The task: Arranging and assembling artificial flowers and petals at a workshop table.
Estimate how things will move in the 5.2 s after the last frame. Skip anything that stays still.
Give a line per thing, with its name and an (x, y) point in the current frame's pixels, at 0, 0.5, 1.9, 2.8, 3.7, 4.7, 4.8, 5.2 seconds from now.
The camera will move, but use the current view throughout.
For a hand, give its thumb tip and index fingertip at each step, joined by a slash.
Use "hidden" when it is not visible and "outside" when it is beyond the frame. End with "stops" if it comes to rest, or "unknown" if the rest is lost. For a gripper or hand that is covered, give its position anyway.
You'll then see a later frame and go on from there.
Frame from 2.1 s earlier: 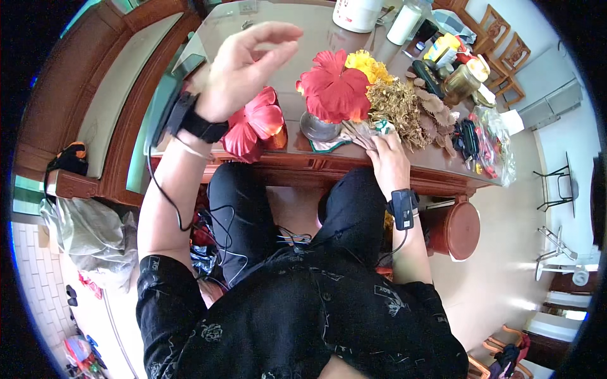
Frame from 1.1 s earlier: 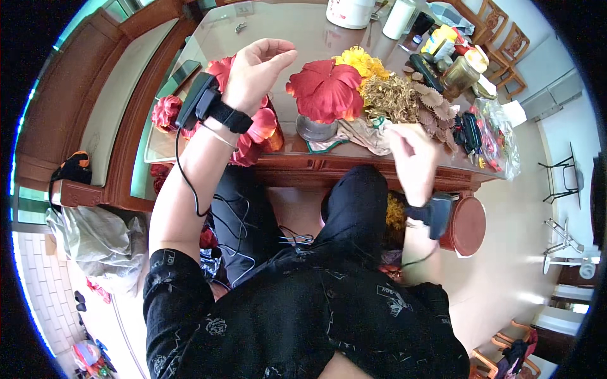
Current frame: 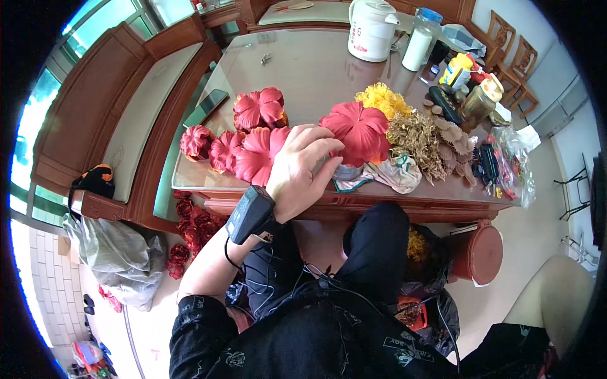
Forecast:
red fabric petal layer: (262, 154) (262, 154) (262, 154) (262, 154) (262, 154) (235, 176) stops
left hand: (337, 160)/(341, 145) (375, 156)/(373, 116) (366, 206)/(363, 165) (267, 204)/(262, 195) (262, 207)/(259, 201) (264, 202)/(260, 196) (263, 200)/(259, 196) (263, 187)/(263, 183)

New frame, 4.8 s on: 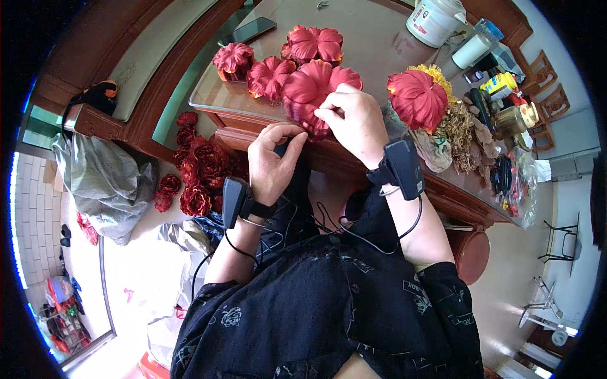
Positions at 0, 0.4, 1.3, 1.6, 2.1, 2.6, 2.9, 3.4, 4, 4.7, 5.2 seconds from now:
left hand: (304, 137)/(299, 131) (309, 122)/(308, 118) (306, 125)/(307, 124) (306, 126)/(307, 124) (307, 127)/(309, 123) (308, 125)/(309, 122) stops
right hand: (321, 110)/(327, 109) (323, 105)/(329, 106) (335, 98)/(324, 85) (319, 124)/(319, 106) (330, 108)/(324, 96) (320, 114)/(324, 106) (321, 110)/(325, 108) stops

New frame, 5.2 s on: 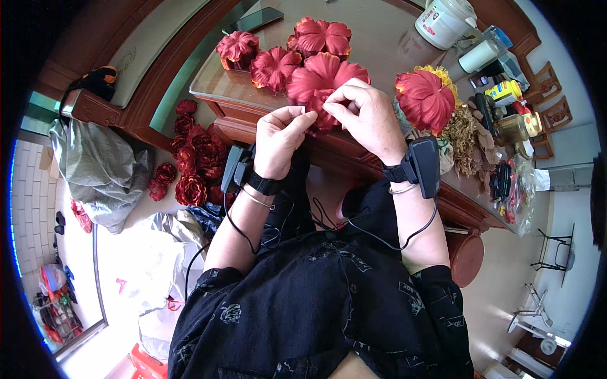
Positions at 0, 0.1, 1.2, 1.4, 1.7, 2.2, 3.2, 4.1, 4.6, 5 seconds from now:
red fabric petal layer: (323, 81) (323, 81) (323, 80) (328, 69) (372, 48) (343, 90) (428, 192) (460, 165) (456, 144) (452, 141)
red fabric petal layer: hidden hidden hidden hidden (348, 17) (325, 102) (358, 113) (443, 94) (438, 87) (434, 87)
left hand: (310, 115)/(311, 113) (310, 115)/(311, 113) (329, 119)/(330, 103) (331, 119)/(333, 101) (333, 117)/(330, 97) (382, 154)/(363, 99) (347, 116)/(350, 111) (433, 74)/(436, 76) (427, 69)/(430, 71) (425, 70)/(427, 72)
right hand: (328, 106)/(332, 105) (327, 107)/(333, 105) (345, 79)/(346, 84) (361, 56)/(360, 60) (390, 53)/(387, 56) (363, 102)/(368, 79) (450, 174)/(447, 170) (477, 123)/(468, 123) (474, 110)/(464, 107) (470, 108)/(461, 107)

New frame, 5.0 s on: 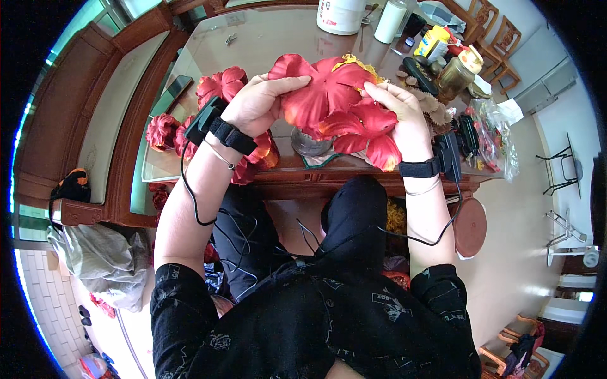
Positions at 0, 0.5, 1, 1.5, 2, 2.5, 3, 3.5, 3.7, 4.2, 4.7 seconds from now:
red fabric petal layer: (367, 131) (367, 130) (369, 126) (373, 136) (371, 155) (369, 150) (372, 127) (366, 147) (359, 153) (371, 174) (338, 184)
red fabric petal layer: (322, 87) (324, 89) (324, 85) (324, 90) (319, 93) (319, 95) (315, 91) (319, 95) (318, 95) (319, 100) (319, 100)
left hand: (304, 77)/(310, 76) (305, 76)/(311, 75) (303, 74)/(312, 73) (307, 77)/(311, 78) (304, 80)/(311, 78) (306, 79)/(310, 77) (308, 80)/(312, 82) (314, 91)/(317, 87) (316, 91)/(317, 88) (297, 125)/(280, 107) (345, 222)/(341, 194)
right hand: (371, 87)/(363, 90) (373, 85)/(365, 89) (375, 82)/(366, 85) (372, 88)/(364, 95) (353, 113)/(356, 116) (359, 102)/(357, 103) (390, 90)/(374, 87) (357, 108)/(356, 114) (350, 114)/(349, 118) (379, 136)/(376, 135) (353, 175)/(356, 164)

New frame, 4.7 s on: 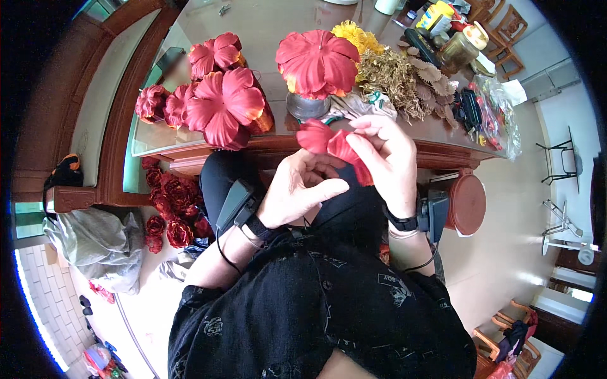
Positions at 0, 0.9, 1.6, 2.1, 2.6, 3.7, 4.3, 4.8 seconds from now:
red fabric petal layer: (336, 146) (327, 176) (325, 181) (327, 183) (326, 183) (328, 187) (324, 152) (326, 149)
red fabric petal layer: (318, 60) (318, 60) (309, 60) (307, 61) (306, 61) (306, 61) (303, 59) (306, 51)
left hand: (344, 188)/(339, 158) (304, 159)/(319, 157) (304, 165)/(317, 164) (307, 169)/(321, 169) (308, 168)/(321, 171) (309, 170)/(322, 175) (316, 150)/(310, 148) (318, 144)/(315, 138)
right hand: (353, 137)/(355, 125) (350, 98)/(359, 63) (325, 86)/(322, 61) (330, 64)/(331, 54) (319, 81)/(322, 53) (313, 82)/(325, 56) (319, 71)/(327, 53) (304, 76)/(313, 59)

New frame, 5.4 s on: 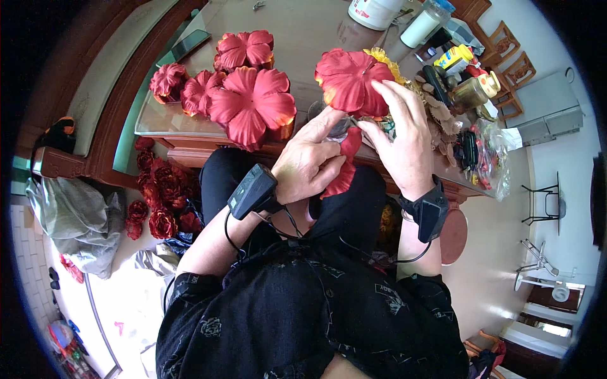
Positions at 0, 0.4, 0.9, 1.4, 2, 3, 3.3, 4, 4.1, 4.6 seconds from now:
red fabric petal layer: (345, 165) (345, 164) (345, 165) (347, 165) (341, 175) (372, 78) (366, 73) stops
left hand: (339, 162)/(334, 155) (340, 162)/(332, 157) (338, 161)/(332, 157) (340, 161)/(330, 160) (323, 166)/(335, 164) (357, 71)/(359, 69) (355, 60)/(354, 62) (349, 55)/(350, 56) (349, 55)/(350, 55) (349, 60)/(348, 60)
right hand: (369, 120)/(379, 83) (376, 116)/(381, 90) (381, 114)/(381, 97) (368, 119)/(367, 100) (372, 141)/(373, 127) (405, 72)/(402, 65) (397, 61)/(395, 60) (392, 54)/(393, 53) (391, 53)/(392, 52) (384, 70)/(389, 55)

